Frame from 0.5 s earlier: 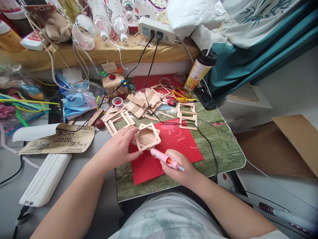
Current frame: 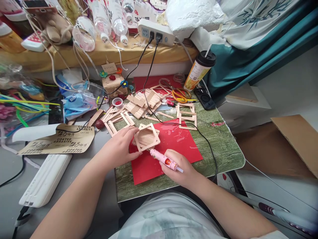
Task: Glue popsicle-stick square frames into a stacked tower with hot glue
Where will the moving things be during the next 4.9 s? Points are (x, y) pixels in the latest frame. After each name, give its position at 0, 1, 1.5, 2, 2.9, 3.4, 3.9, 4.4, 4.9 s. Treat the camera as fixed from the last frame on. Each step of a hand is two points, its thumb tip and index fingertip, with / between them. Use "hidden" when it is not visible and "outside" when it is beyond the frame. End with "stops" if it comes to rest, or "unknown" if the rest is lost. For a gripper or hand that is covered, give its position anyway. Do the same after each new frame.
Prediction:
pink hot glue gun: (165, 161) (197, 140) (197, 131) stops
right hand: (163, 164)/(172, 166) (188, 143)/(187, 142) (196, 136)/(208, 123) (156, 149)/(148, 127) (154, 145)/(147, 126) (154, 144)/(147, 125) (154, 146)/(147, 126) (154, 145)/(147, 126) (155, 145)/(150, 123)

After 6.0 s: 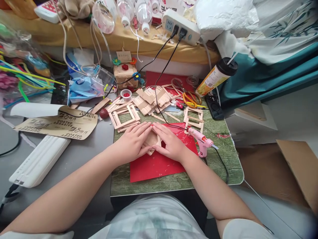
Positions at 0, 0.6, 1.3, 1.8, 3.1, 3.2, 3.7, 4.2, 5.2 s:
stacked popsicle-stick tower: (152, 139) (151, 139) (150, 140) (152, 140) (149, 140) (149, 139) (149, 139) (152, 137) (154, 132)
left hand: (153, 147)/(154, 127) (152, 147)/(153, 128) (151, 147)/(152, 128) (150, 147)/(153, 128) (138, 153)/(142, 125) (140, 153)/(145, 126) (139, 150)/(145, 126) (137, 145)/(146, 120) (145, 131)/(147, 121)
right hand: (152, 147)/(151, 126) (161, 133)/(161, 120) (156, 131)/(154, 136) (207, 131)/(200, 134) (154, 154)/(156, 127) (155, 156)/(157, 125) (156, 153)/(157, 125) (161, 147)/(168, 132) (158, 148)/(170, 120)

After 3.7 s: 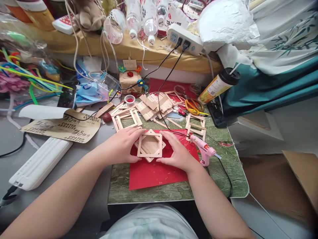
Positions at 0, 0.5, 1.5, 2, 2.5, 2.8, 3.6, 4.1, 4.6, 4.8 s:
stacked popsicle-stick tower: (150, 145) (153, 143) (156, 138) (155, 137) (160, 134) (161, 136) (160, 136) (158, 140) (157, 142) (157, 150)
left hand: (139, 156)/(147, 132) (138, 151)/(148, 127) (147, 138)/(148, 127) (147, 138)/(148, 129) (156, 142)/(153, 131) (155, 142)/(153, 132) (154, 144)/(152, 136) (153, 148)/(152, 137) (153, 150)/(152, 139) (149, 144)/(150, 135)
right hand: (157, 160)/(158, 131) (163, 154)/(169, 140) (159, 154)/(172, 127) (173, 141)/(176, 123) (174, 134)/(170, 126) (174, 134)/(169, 127) (173, 137)/(172, 130) (169, 137)/(166, 130) (166, 137)/(164, 130) (164, 140)/(161, 134)

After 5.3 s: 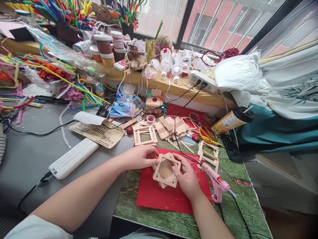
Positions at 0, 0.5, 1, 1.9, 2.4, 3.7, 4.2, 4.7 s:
square popsicle-stick frame: (145, 135) (145, 135) (146, 136) (166, 162) (175, 159) (170, 164) (170, 168) (172, 167)
left hand: (160, 163)/(158, 160) (148, 141)/(147, 141) (149, 143)/(147, 144) (159, 170)/(165, 168) (158, 162)/(164, 161) (160, 166)/(159, 164) (159, 180)/(168, 155) (161, 168)/(167, 150)
right hand: (173, 166)/(173, 155) (175, 166)/(175, 155) (176, 164)/(174, 156) (180, 173)/(179, 159) (185, 169)/(181, 170) (185, 161)/(182, 156) (182, 159)/(182, 157) (185, 161)/(185, 161)

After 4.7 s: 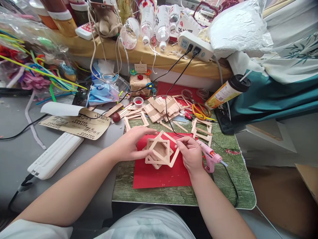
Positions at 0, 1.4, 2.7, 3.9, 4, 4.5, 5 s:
square popsicle-stick frame: (164, 149) (165, 154) (158, 151) stops
left hand: (153, 152)/(157, 133) (156, 145)/(153, 145) (145, 152)/(150, 149) (143, 150)/(145, 150) (143, 150)/(145, 151) (143, 152)/(145, 151) (142, 151)/(143, 153)
right hand: (177, 141)/(177, 141) (175, 148)/(176, 136) (170, 153)/(170, 147) (169, 154)/(169, 148) (168, 153)/(168, 149) (170, 149)/(169, 145) (168, 152)/(168, 148)

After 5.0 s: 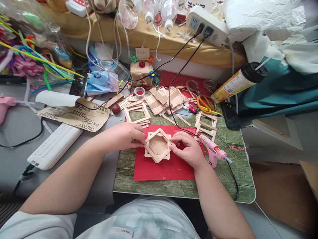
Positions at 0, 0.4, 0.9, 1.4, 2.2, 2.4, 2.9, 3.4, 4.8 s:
left hand: (143, 145)/(144, 146) (142, 146)/(146, 142) (146, 145)/(148, 143) (145, 145)/(148, 144) (147, 147)/(148, 145) (147, 147)/(148, 144) (145, 150)/(144, 139) (153, 155)/(155, 150) (157, 164)/(158, 161)
right hand: (170, 146)/(169, 142) (171, 145)/(171, 138) (170, 147)/(167, 136) (173, 151)/(170, 147) (172, 150)/(169, 147) (172, 151)/(171, 146) (176, 143)/(173, 137) (186, 176)/(183, 173) unknown

